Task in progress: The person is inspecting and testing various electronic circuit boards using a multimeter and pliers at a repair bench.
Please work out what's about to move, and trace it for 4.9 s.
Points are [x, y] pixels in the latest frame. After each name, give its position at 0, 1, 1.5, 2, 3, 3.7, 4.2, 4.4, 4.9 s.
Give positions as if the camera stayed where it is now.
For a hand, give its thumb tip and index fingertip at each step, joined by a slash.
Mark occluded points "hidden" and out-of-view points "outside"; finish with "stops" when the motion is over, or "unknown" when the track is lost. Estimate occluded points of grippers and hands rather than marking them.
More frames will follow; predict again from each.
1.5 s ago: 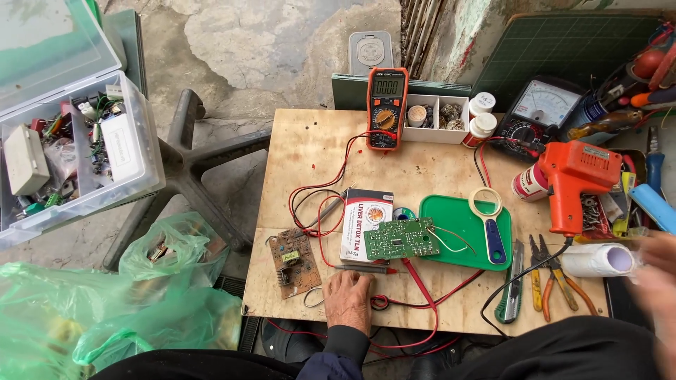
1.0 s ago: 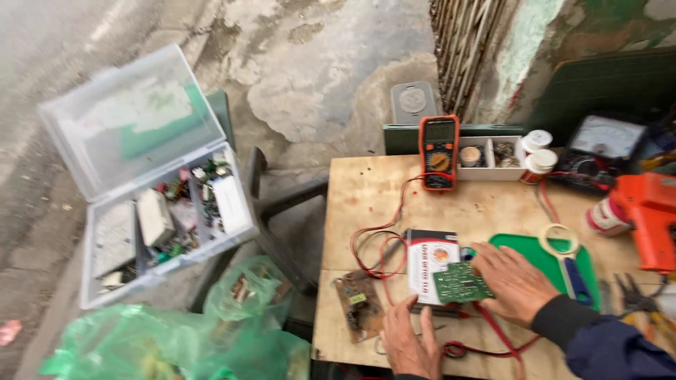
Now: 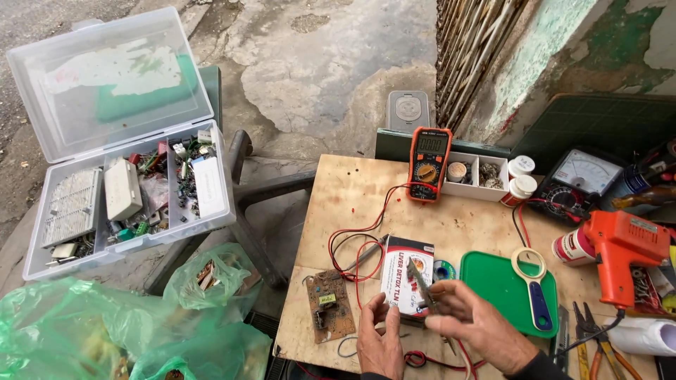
orange circuit board with green underside: [420, 285] [421, 321] [417, 323] [411, 336] [410, 300] [398, 289] stops
red multimeter probe: [465, 357] [465, 357] [465, 357] [465, 357] [465, 357] [465, 357] [465, 357] [451, 334] outside
left hand: [392, 307]/[385, 294] [390, 306]/[398, 297] [390, 306]/[399, 295] [390, 307]/[397, 304] [372, 299]/[361, 286] [356, 285]/[349, 269] [315, 316]/[338, 321] [357, 323]/[376, 336] [381, 332]/[399, 344]
right hand: [432, 317]/[428, 293] [437, 325]/[416, 314] [431, 327]/[409, 313] [444, 313]/[424, 308] [435, 306]/[431, 304] [455, 306]/[442, 322] [458, 339]/[459, 334] [450, 343]/[455, 331] outside

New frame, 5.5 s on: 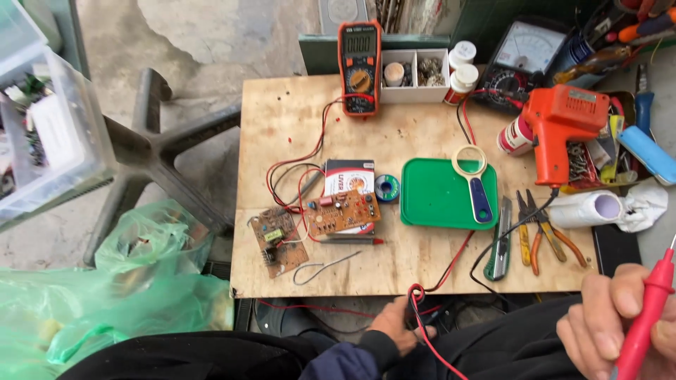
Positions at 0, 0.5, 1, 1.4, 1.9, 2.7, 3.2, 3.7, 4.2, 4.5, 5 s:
red multimeter probe: [646, 315] [472, 282] [386, 288] [378, 299] [372, 219] [360, 209] [359, 211] [359, 211] [359, 212] [367, 233] [336, 244]
black multimeter probe: [412, 315] [393, 288] [368, 253] [347, 255] [350, 223] [350, 218] [353, 218] [354, 219] [353, 218] [349, 222] [352, 231]
left hand: [433, 331]/[415, 301] [388, 329]/[378, 313] [301, 310]/[304, 313] [350, 238]/[357, 230] [349, 233]/[341, 213] [348, 230]/[351, 212] [350, 229]/[349, 210] [352, 228]/[352, 209] [350, 227]/[352, 212] [346, 237]/[341, 217] [343, 234]/[348, 223]
right hand: [653, 326]/[630, 315] [448, 295]/[431, 287] [366, 298]/[375, 327] [360, 308]/[367, 320] [382, 230]/[371, 209] [369, 218]/[362, 208] [368, 221]/[363, 214] [368, 220]/[363, 215] [370, 224]/[364, 214] [374, 240]/[367, 235] [349, 265]/[344, 254]

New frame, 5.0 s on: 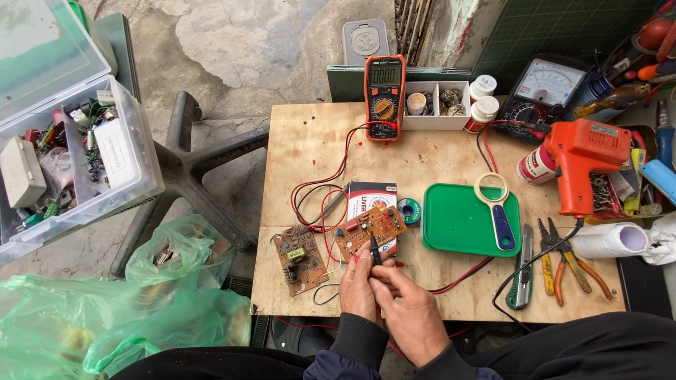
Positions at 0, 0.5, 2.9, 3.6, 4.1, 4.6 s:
red multimeter probe: [361, 264] [384, 281] hidden [374, 267] [374, 276] [372, 277]
black multimeter probe: [375, 251] [407, 254] hidden [399, 275] [398, 283] [393, 281]
small red LED: [314, 161] [314, 161] hidden [347, 210] [352, 219] [348, 224]
left hand: [365, 254]/[369, 244] [367, 245]/[375, 235] [309, 159]/[309, 161] [341, 216]/[343, 205] [347, 230]/[349, 215] [351, 233]/[346, 215]
right hand: [372, 285]/[368, 274] [404, 255]/[407, 244] unknown

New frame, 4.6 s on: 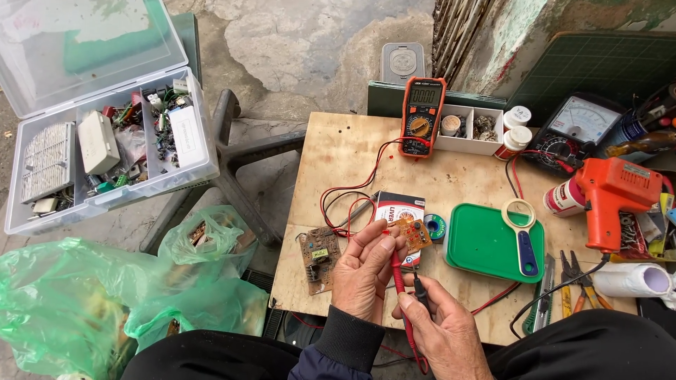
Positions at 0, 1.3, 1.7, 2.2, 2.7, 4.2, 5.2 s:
orange circuit board with green underside: [401, 239] [401, 239] [401, 239] [401, 239] [397, 239] [408, 273] [409, 272]
red multimeter probe: [401, 287] [394, 290] [394, 290] [395, 300] [478, 237] [505, 237] [505, 237]
black multimeter probe: [421, 293] [406, 258] [409, 259] [403, 290] [487, 247] [518, 243] [518, 243]
left hand: [389, 242]/[383, 224] [391, 247]/[386, 227] [390, 248]/[385, 228] [390, 253]/[387, 242] [387, 223]/[387, 216] [404, 245]/[396, 224] [402, 246]/[394, 223]
right hand: [404, 298]/[399, 280] [408, 260]/[393, 235] [410, 260]/[400, 241] [388, 293]/[385, 276] [472, 252]/[474, 248] [444, 250]/[437, 254] [441, 254]/[433, 258]

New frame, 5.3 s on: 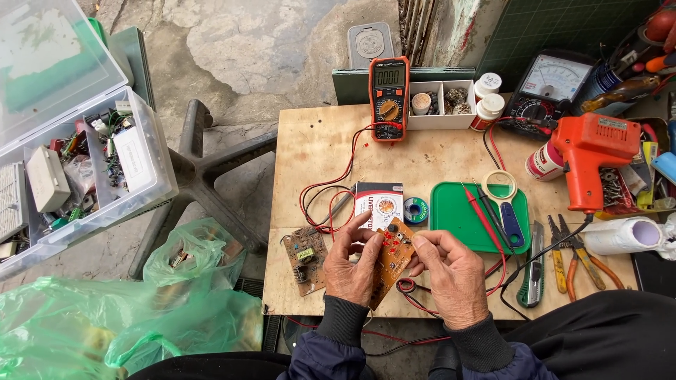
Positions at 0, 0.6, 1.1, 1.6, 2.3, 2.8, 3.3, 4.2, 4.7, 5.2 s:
orange circuit board with green underside: [389, 262] [388, 259] [387, 257] [388, 257] [388, 259] [387, 261] [388, 266] [363, 225] stops
left hand: [376, 238]/[369, 215] [375, 237]/[366, 215] [373, 238]/[361, 213] [374, 237]/[362, 213] [374, 238]/[370, 220] [372, 239]/[369, 220] [372, 240]/[366, 223] [372, 247]/[371, 221] [376, 251]/[377, 226] [380, 256]/[383, 231]
right hand: [416, 239]/[411, 244] [415, 240]/[410, 245] [416, 240]/[411, 244] [417, 239]/[412, 243] [416, 240]/[411, 245] [412, 241]/[406, 249] [418, 235]/[412, 240] [393, 253]/[389, 244] [393, 259]/[389, 251] [398, 264]/[391, 254]

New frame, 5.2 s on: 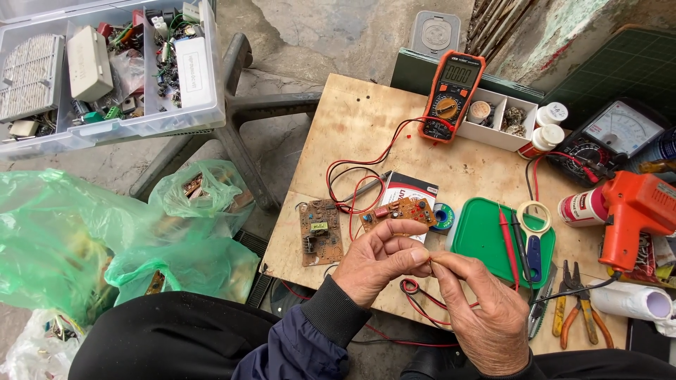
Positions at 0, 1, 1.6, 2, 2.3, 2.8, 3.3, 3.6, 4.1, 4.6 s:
orange circuit board with green underside: [398, 215] [398, 215] [398, 215] [399, 222] [399, 222] [409, 263] [411, 267] [413, 264] [415, 259] [415, 257]
left hand: [419, 254]/[423, 230] [423, 261]/[428, 237] [407, 236]/[406, 221] [373, 216]/[372, 211] [374, 217]/[372, 213] [403, 230]/[397, 222] [406, 237]/[401, 229] stops
right hand: [439, 268]/[435, 256] [442, 275]/[434, 261] [454, 243]/[452, 238] [440, 217]/[431, 225] [436, 220]/[431, 221] [444, 241]/[438, 245] [448, 246]/[440, 252] [449, 243]/[441, 249] stops

